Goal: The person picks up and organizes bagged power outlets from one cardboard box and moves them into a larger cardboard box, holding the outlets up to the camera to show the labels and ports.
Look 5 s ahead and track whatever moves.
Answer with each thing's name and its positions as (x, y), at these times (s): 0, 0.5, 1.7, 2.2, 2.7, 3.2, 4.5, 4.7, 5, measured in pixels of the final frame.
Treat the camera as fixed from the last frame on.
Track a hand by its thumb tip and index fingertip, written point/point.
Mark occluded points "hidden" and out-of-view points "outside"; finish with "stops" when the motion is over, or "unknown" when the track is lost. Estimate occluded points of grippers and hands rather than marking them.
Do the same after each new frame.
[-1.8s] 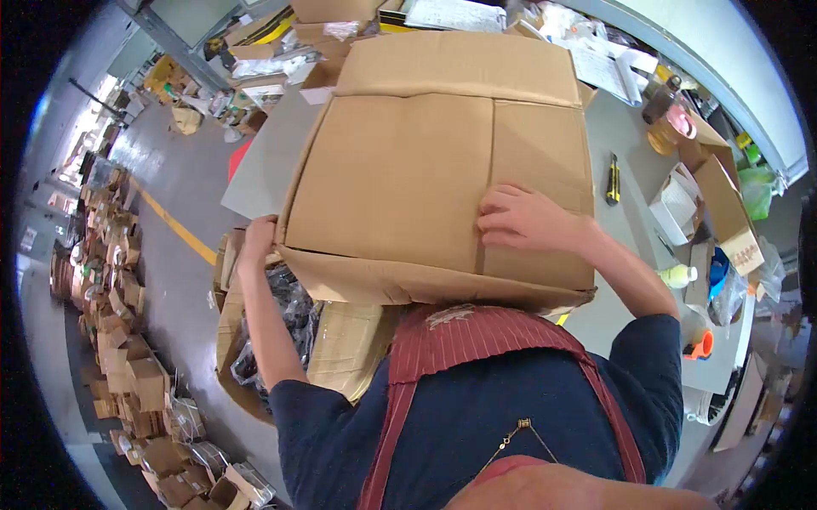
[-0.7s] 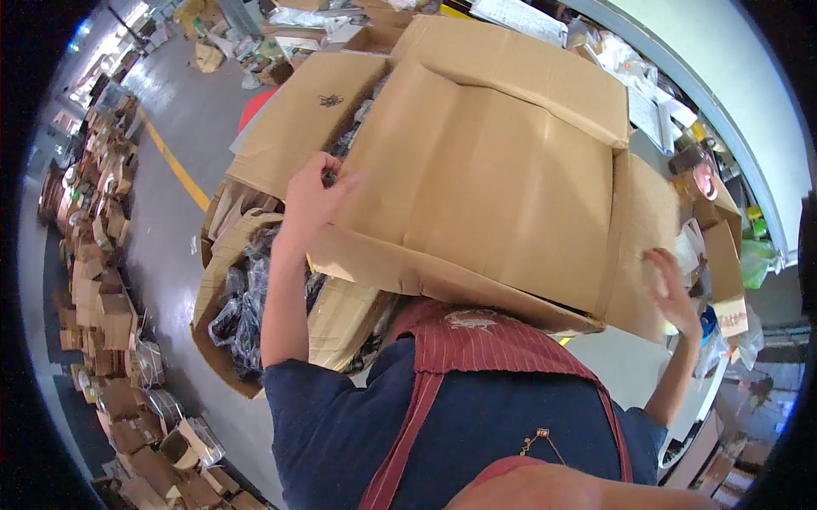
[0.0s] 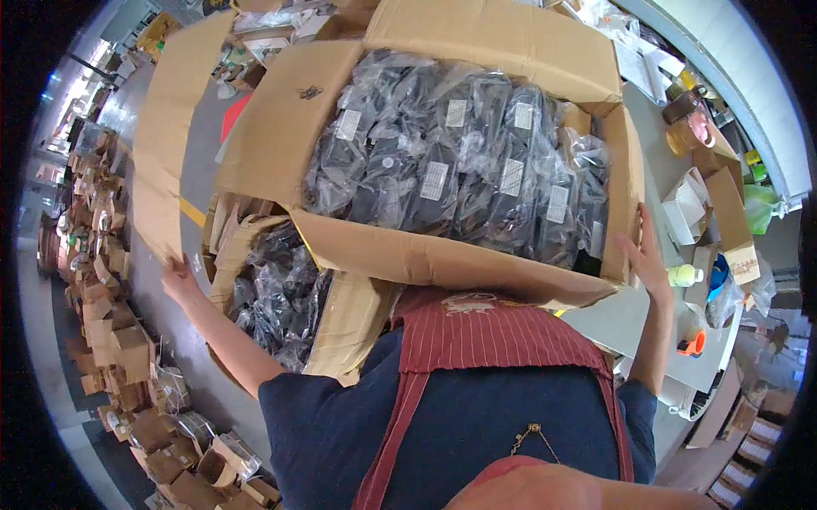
flat cardboard sheet: (172, 134) (196, 285) (214, 262) (221, 243) (221, 243) hidden hidden hidden hidden
bagged black power outlet with cord: hidden hidden (239, 338) (239, 338) (244, 335) (246, 323) (473, 135) (481, 143) (474, 157)
left hand: (166, 257)/(167, 254) (203, 319)/(204, 314) (182, 318)/(182, 315) (272, 288)/(265, 288) (291, 306)/(261, 290) (251, 311)/(230, 302) (431, 102)/(439, 89) (440, 118)/(451, 109) (445, 132)/(450, 125)
right hand: (622, 236)/(641, 203) (608, 207)/(638, 182) (616, 205)/(628, 187) (623, 206)/(632, 191) (626, 213)/(635, 198) (614, 221)/(630, 204) (621, 180)/(634, 185) (627, 167)/(630, 170) (595, 163)/(615, 161)

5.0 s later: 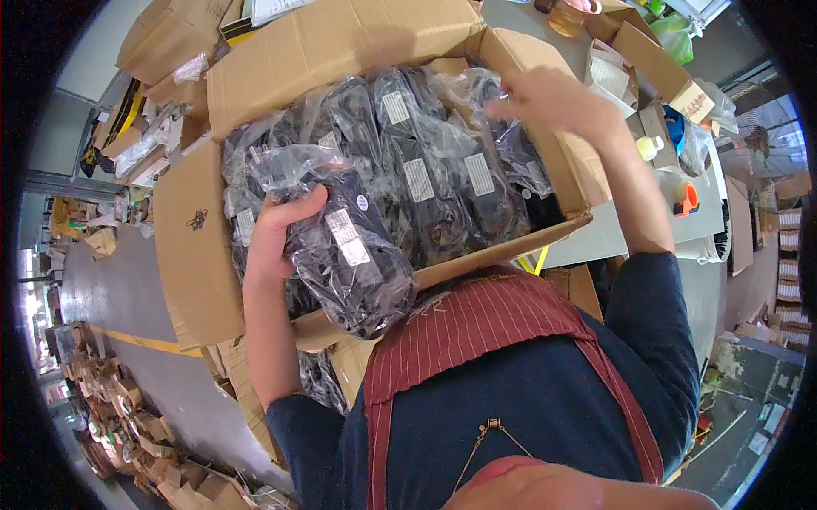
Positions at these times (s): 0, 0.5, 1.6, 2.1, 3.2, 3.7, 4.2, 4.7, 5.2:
bagged black power outlet with cord: (342, 242) (339, 247) (331, 224) (331, 228) (309, 224) (298, 226) (286, 229) (305, 210) (287, 219)
bagged black power outlet with cord: (517, 147) (516, 147) (545, 138) (503, 134) (527, 199) stops
bagged black power outlet with cord: (481, 185) (481, 185) (481, 185) (481, 185) (485, 196) (504, 26) (496, 131) (502, 123) (486, 131)
left hand: (324, 191)/(328, 173) (324, 191)/(326, 171) (312, 185)/(313, 163) (322, 186)/(322, 163) (270, 165)/(283, 157) (261, 160)/(279, 145) (272, 171)/(276, 152) (277, 169)/(281, 151) (295, 186)/(286, 147)
right hand: (495, 109)/(515, 92) (503, 160)/(507, 139) (566, 118)/(567, 119) (520, 168)/(518, 150) (469, 194)/(472, 140) (588, 10)/outside (529, 82)/(493, 50) (559, 106)/(547, 88) (606, 136)/(602, 114)

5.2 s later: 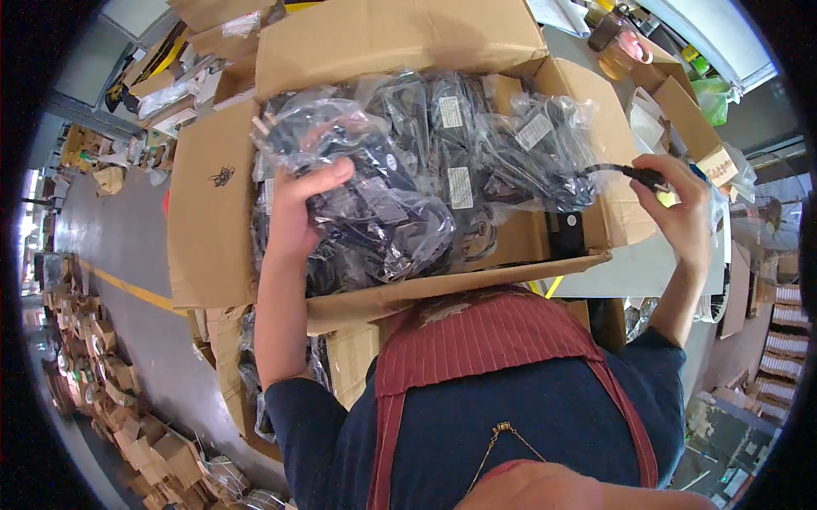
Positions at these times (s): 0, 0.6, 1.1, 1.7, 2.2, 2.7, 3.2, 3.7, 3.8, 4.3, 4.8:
bagged black power outlet with cord: (364, 198) (405, 202) (404, 199) (410, 208) (404, 217) (402, 217) (404, 210) (390, 173) (381, 160) (379, 131) (393, 142)
bagged black power outlet with cord: (534, 156) (476, 212) (483, 218) (489, 220) (480, 222) (480, 220) (477, 225) (474, 217) (473, 215) (467, 233) (469, 245)
left hand: (346, 166)/(339, 125) (435, 214)/(402, 160) (363, 128)/(392, 163) (440, 167)/(420, 183) (437, 179)/(411, 186) (434, 181)/(404, 185) (418, 151)/(412, 173) (358, 102)/(374, 116) (333, 94)/(352, 104) (330, 102)/(314, 82) (367, 104)/(383, 97)
right hand: (642, 185)/(643, 164) (477, 78)/(477, 80) (482, 100)/(458, 107) (511, 113)/(487, 123) (507, 125)/(481, 123) (507, 127)/(481, 120) (513, 111)/(476, 104) (473, 184)/(458, 129) (482, 179)/(459, 133) (480, 212)/(441, 164) (457, 326)/(414, 316)

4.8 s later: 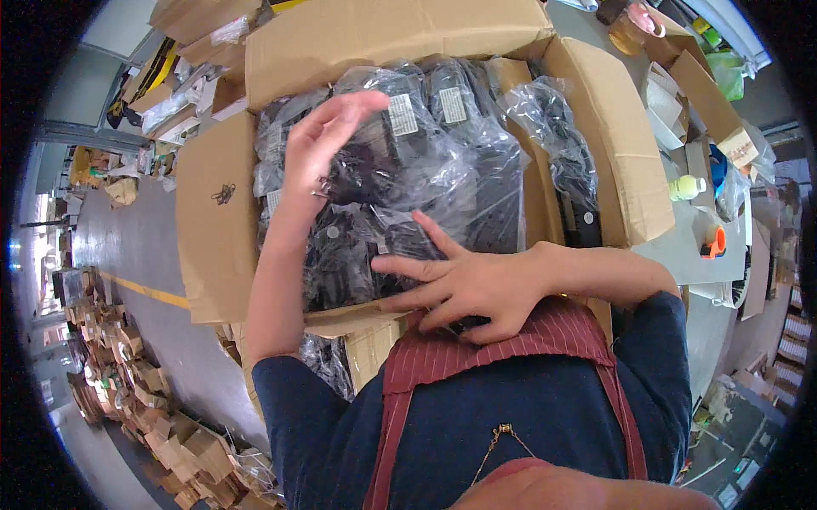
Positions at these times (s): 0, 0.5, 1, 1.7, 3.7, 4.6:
bagged black power outlet with cord: (393, 143) (380, 124) (380, 124) (384, 120) (383, 112) (383, 112)
bagged black power outlet with cord: (479, 249) (456, 242) (452, 239) (471, 198) (456, 221) (457, 205)
left hand: (357, 110)/(375, 98) (395, 245)/(412, 230) (414, 259)/(434, 242) (371, 121)/(341, 84) (389, 202)/(397, 168) (392, 158)/(390, 130)
right hand: (467, 335)/(423, 326) (478, 171)/(469, 178) (465, 223)/(501, 198) (484, 159)/(475, 149) (453, 157)/(444, 159) (465, 164)/(471, 162)

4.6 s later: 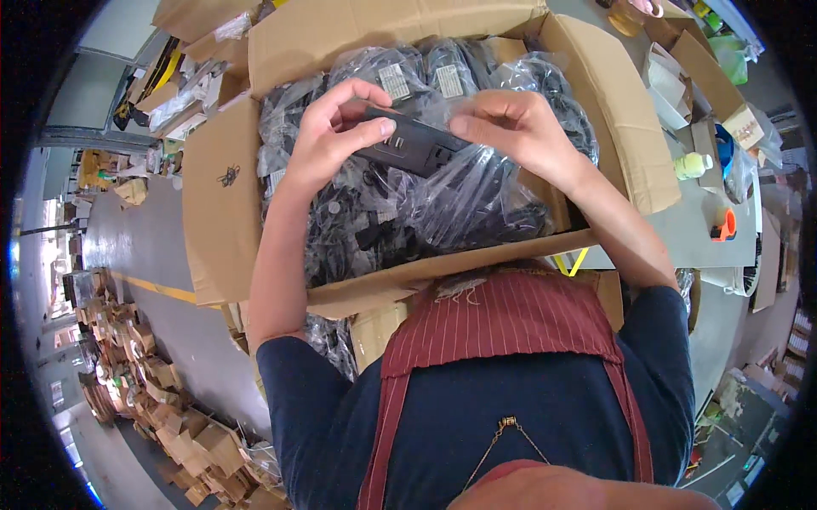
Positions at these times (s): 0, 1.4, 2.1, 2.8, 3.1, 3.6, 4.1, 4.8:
bagged black power outlet with cord: (377, 87) (383, 96) (360, 132) (354, 146) (350, 118) (365, 198) (361, 214) (314, 170)
bagged black power outlet with cord: (453, 172) (446, 178) (425, 218) (414, 213) (402, 191) (428, 173) (424, 175) (460, 111)
left hand: (386, 129)/(384, 104) (348, 90)/(339, 84) (349, 58)/(353, 77) (335, 108)/(340, 111) (320, 160)/(325, 137) (361, 192)/(334, 165) (398, 194)/(343, 173) (290, 203)/(290, 183)
right hand: (458, 131)/(466, 130) (485, 181)/(449, 133) (457, 213)/(415, 197) (438, 209)/(403, 190) (439, 194)/(402, 161) (461, 179)/(424, 147) (474, 180)/(421, 153) (497, 115)/(441, 97)

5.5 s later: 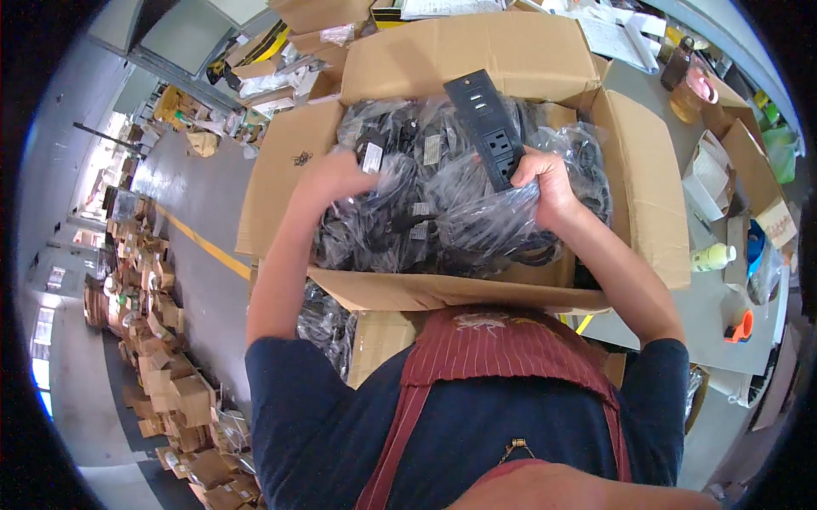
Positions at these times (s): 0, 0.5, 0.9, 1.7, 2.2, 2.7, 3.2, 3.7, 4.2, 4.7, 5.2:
bagged black power outlet with cord: (370, 185) (330, 179) (341, 96) (425, 91) (432, 98) (430, 97) (436, 97) (426, 88) (439, 105) (463, 115) (467, 117)
bagged black power outlet with cord: (492, 166) (481, 172) (518, 129) (530, 120) (530, 119) (529, 119) (475, 192) (471, 188) (503, 132) (507, 125) (508, 127)
left hand: (378, 176)/(349, 174) (336, 197)/(318, 172) (351, 131)/(334, 95) (421, 131)/(425, 91) (436, 137)/(436, 97) (433, 143)/(437, 97) (438, 141)/(439, 101) (429, 135)/(433, 101) (465, 128)/(433, 99) (478, 147)/(459, 113) (475, 154)/(453, 116)
right hand: (522, 173)/(482, 154) (508, 189)/(488, 152) (540, 167)/(519, 113) (551, 161)/(530, 107) (549, 162)/(527, 105) (550, 168)/(526, 102) (522, 227)/(467, 144) (517, 221)/(473, 152) (502, 150)/(520, 122) (496, 156)/(522, 124) (501, 157)/(530, 123)

